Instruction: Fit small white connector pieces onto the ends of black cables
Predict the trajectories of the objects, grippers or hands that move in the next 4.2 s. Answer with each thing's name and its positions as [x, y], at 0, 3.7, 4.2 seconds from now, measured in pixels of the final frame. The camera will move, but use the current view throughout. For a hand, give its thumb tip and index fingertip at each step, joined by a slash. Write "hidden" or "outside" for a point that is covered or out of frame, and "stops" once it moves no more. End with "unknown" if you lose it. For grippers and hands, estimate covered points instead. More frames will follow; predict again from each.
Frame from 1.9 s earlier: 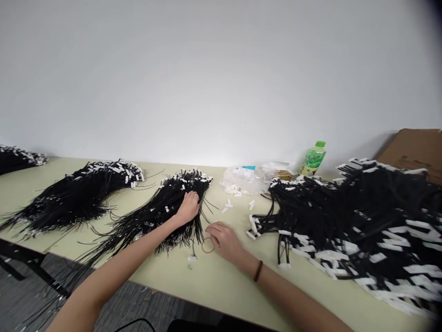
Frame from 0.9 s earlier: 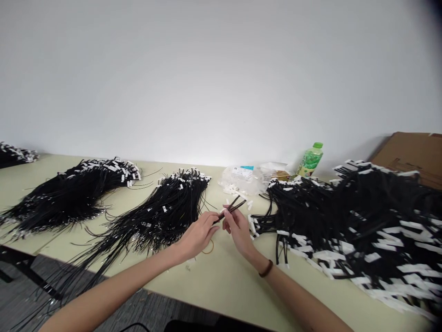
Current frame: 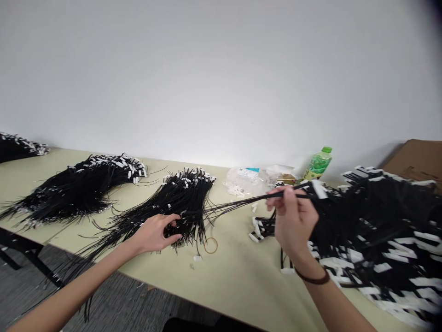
black cable harness with white connectors: [245, 202] [249, 246] [248, 250]
bunch of black cables with white ends: hidden [114, 184] [72, 160]
left hand: [179, 235]/[181, 220] [123, 190]/[116, 184] [86, 156]/[62, 153]
right hand: [285, 191]/[275, 195] [268, 230]/[266, 230] [269, 232]/[264, 232]

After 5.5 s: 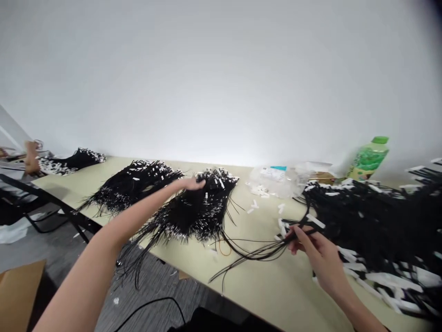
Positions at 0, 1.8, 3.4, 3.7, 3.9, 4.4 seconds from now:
black cable harness with white connectors: [271, 251] [335, 241] [281, 267] [285, 271] [286, 272] [271, 265]
left hand: [210, 188]/[200, 180] [172, 199]/[174, 188] [291, 293]/[295, 290] outside [270, 229]/[273, 235] [260, 223]/[259, 230]
right hand: [297, 231]/[291, 233] [387, 223]/[377, 225] [291, 206]/[286, 209] [281, 213]/[277, 213] [277, 220]/[274, 217] [263, 228]/[260, 227]

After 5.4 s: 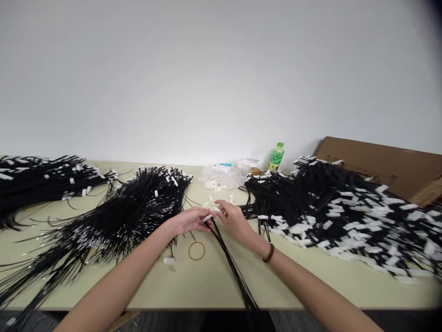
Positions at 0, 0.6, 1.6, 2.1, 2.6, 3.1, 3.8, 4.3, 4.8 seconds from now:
right hand: [217, 212]/[214, 204] [215, 220]/[211, 215] [220, 214]/[217, 214] [218, 221]/[211, 213] [217, 217]/[220, 212] [216, 215]/[221, 211] [219, 218]/[215, 218] [222, 218]/[219, 219] [223, 217]/[220, 219]

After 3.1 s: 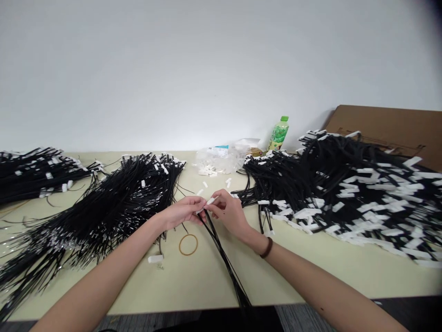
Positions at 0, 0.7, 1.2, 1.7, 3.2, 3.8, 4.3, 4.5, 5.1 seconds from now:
black cable harness with white connectors: [222, 252] [218, 254] [215, 255] [213, 255] [217, 251] [209, 249] [209, 246] [210, 247] [214, 249]
left hand: [208, 204]/[207, 209] [206, 198]/[205, 205] [208, 199]/[206, 207] [208, 199]/[208, 207] [203, 192]/[203, 198] [200, 190]/[201, 198] [201, 191]/[201, 198] [202, 192]/[202, 198] [207, 196]/[208, 202]
right hand: [207, 206]/[213, 200] [210, 209]/[205, 209] [213, 208]/[210, 210] [214, 208]/[210, 210] [215, 207]/[207, 203] [262, 181]/[251, 180] [271, 167]/[264, 159] [220, 197]/[215, 193] [218, 198]/[217, 197]

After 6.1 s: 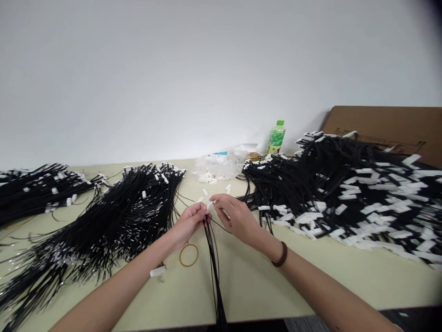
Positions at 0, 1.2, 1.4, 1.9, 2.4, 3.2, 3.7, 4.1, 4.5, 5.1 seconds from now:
left hand: [209, 207]/[208, 216] [200, 200]/[202, 207] stops
right hand: [217, 208]/[214, 211] [263, 174]/[259, 174] [279, 163]/[276, 159] [220, 203]/[222, 212] [221, 203]/[223, 212] [221, 203]/[222, 213] [221, 204]/[224, 215] [221, 204]/[223, 215] [220, 204]/[222, 215] [217, 205]/[217, 208]

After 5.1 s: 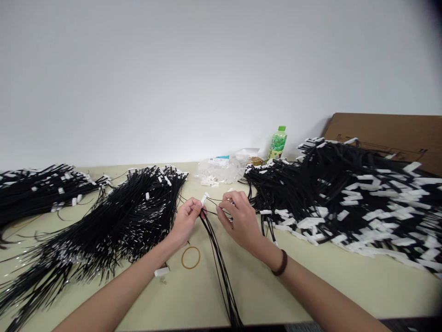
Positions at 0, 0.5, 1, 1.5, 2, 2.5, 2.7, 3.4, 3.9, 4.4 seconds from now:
right hand: [220, 208]/[220, 210] [218, 213]/[216, 215] [218, 211]/[216, 214] [218, 211]/[216, 215] [218, 212]/[216, 216] [217, 212]/[216, 216] [217, 213]/[216, 217] stops

